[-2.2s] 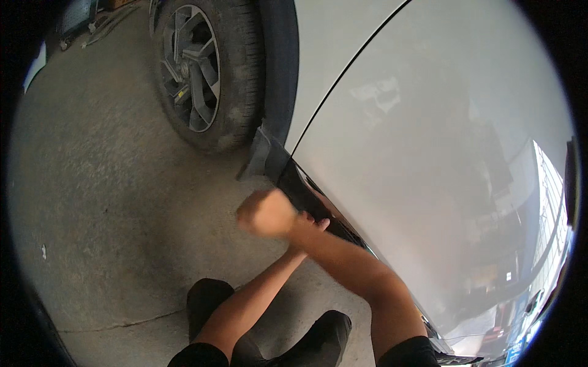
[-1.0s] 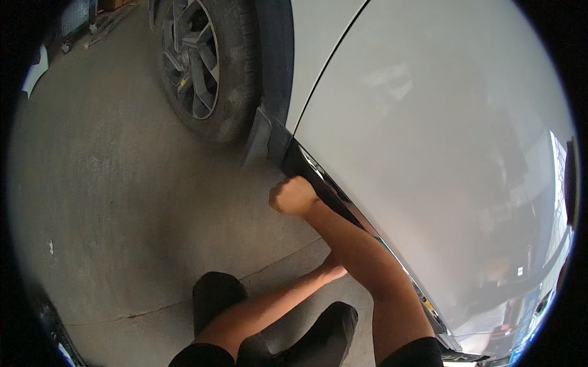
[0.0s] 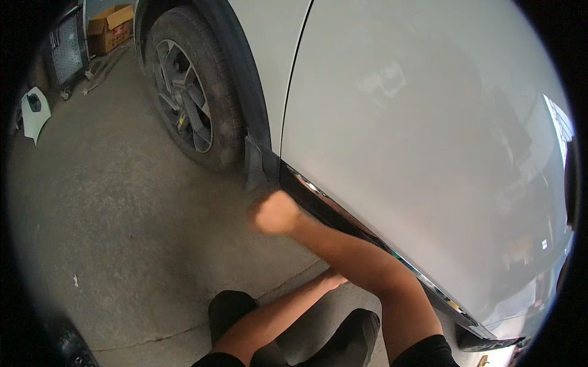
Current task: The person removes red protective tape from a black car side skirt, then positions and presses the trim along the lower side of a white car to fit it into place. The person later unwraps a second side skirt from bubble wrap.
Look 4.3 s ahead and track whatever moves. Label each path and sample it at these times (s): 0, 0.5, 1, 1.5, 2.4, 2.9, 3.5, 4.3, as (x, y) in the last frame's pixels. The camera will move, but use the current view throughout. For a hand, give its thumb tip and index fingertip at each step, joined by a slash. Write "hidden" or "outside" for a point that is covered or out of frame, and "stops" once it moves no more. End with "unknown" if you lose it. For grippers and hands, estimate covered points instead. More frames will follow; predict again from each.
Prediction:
black side skirt with chrome strip: (360, 235) (364, 251) (364, 246) (373, 259) (403, 288) (413, 289) (407, 291) (411, 279)
left hand: (358, 260)/(361, 258) (363, 269)/(367, 261) (363, 266)/(358, 247) (346, 243)/(324, 230) (394, 277)/(390, 281) (406, 280)/(402, 280) (401, 280)/(389, 277) (395, 278)/(386, 274)
right hand: (257, 218)/(266, 217) (283, 235)/(290, 229) (310, 251)/(318, 247) (332, 310)/(340, 307) (389, 326)/(394, 324) (395, 321)/(400, 317) (414, 326)/(418, 322) (428, 330)/(432, 330)

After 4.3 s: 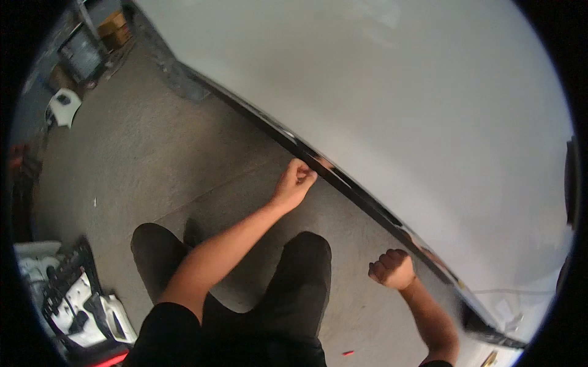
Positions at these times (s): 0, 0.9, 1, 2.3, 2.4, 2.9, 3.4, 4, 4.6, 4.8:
black side skirt with chrome strip: (340, 182) (279, 134) (279, 134) (279, 138) (279, 135) (289, 146) (272, 135) (250, 132) (245, 128) (239, 121)
left hand: (308, 173)/(300, 169) (212, 90)/(212, 89) (214, 90)/(213, 89) (192, 131)/(199, 133) (203, 121)/(210, 125) (239, 125)/(247, 129) (251, 115)/(263, 123) (233, 112)/(247, 115) (226, 110)/(244, 117) (218, 98)/(236, 105)
right hand: (374, 269)/(378, 271) (374, 234)/(377, 232) (371, 231)/(375, 227) (268, 168)/(274, 171) (268, 169)/(275, 172) (270, 173)/(275, 175) (274, 236)/(283, 241) (318, 231)/(326, 234) (268, 247)/(274, 247) (284, 204)/(289, 202)

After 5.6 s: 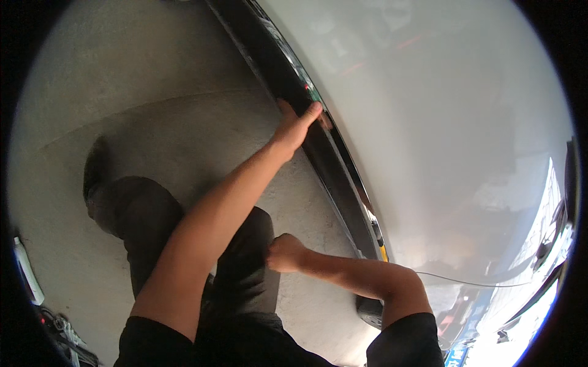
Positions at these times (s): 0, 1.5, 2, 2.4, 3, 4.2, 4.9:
black side skirt with chrome strip: (320, 147) (353, 196) (378, 204) (389, 227) (293, 115) outside outside
left hand: (318, 104)/(288, 94) (307, 155)/(302, 159) (308, 145)/(301, 146) (310, 141)/(301, 142) (271, 95)/(273, 95) outside outside
right hand: (281, 254)/(286, 254) (290, 266)/(298, 266) (276, 256)/(283, 253) (293, 228)/(297, 230) (343, 228)/(345, 223) (158, 60)/(166, 60) (198, 33)/(207, 30)

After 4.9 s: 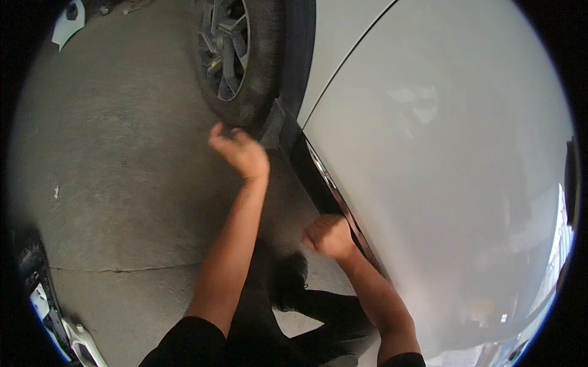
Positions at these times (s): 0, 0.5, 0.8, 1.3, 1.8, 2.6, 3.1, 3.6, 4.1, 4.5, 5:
black side skirt with chrome strip: (358, 243) (358, 243) (358, 243) (358, 243) (358, 243) (358, 243) (335, 362) (363, 333) (369, 338) (376, 353) (370, 350)
left hand: (238, 132)/(221, 124) (261, 138)/(245, 131) (263, 121)/(247, 111) (247, 132)/(234, 128) (269, 153)/(260, 153) (286, 183)/(268, 168) (283, 296)/(278, 264) (336, 283)/(333, 281) (353, 315)/(337, 297) (345, 363)/(334, 349) outside
right hand: (305, 235)/(315, 235) (311, 305)/(325, 307) (300, 316)/(319, 317) (297, 316)/(310, 316) (303, 308)/(321, 309) (297, 351)/(316, 355) outside outside outside/(379, 364) outside/(374, 366) outside

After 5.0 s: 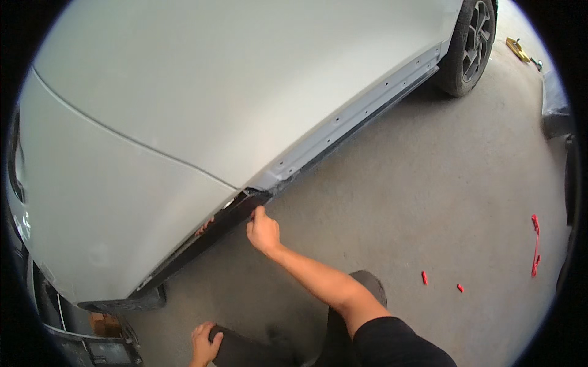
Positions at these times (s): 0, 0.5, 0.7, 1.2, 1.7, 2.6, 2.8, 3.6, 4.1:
left hand: (220, 336)/(215, 326) (249, 279)/(249, 273) (254, 272)/(253, 267) (249, 279)/(248, 274) outside unknown
right hand: (253, 220)/(255, 216) (288, 231)/(288, 231) (298, 215)/(298, 215) (287, 233)/(289, 230) outside unknown

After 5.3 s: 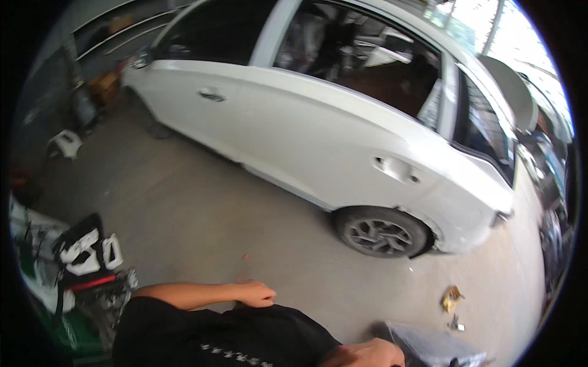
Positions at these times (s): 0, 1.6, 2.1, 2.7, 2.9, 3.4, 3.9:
left hand: (269, 302)/(266, 301) (215, 319)/(218, 318) (241, 309)/(246, 307) (232, 297)/(236, 304) (220, 290)/(222, 300) (254, 302)/(252, 306) (261, 346)/(261, 351)
right hand: outside (301, 320)/(299, 319) (289, 315)/(289, 313) (314, 299)/(310, 298) (354, 266)/(350, 266) (398, 184)/(395, 184) (395, 173)/(390, 175)

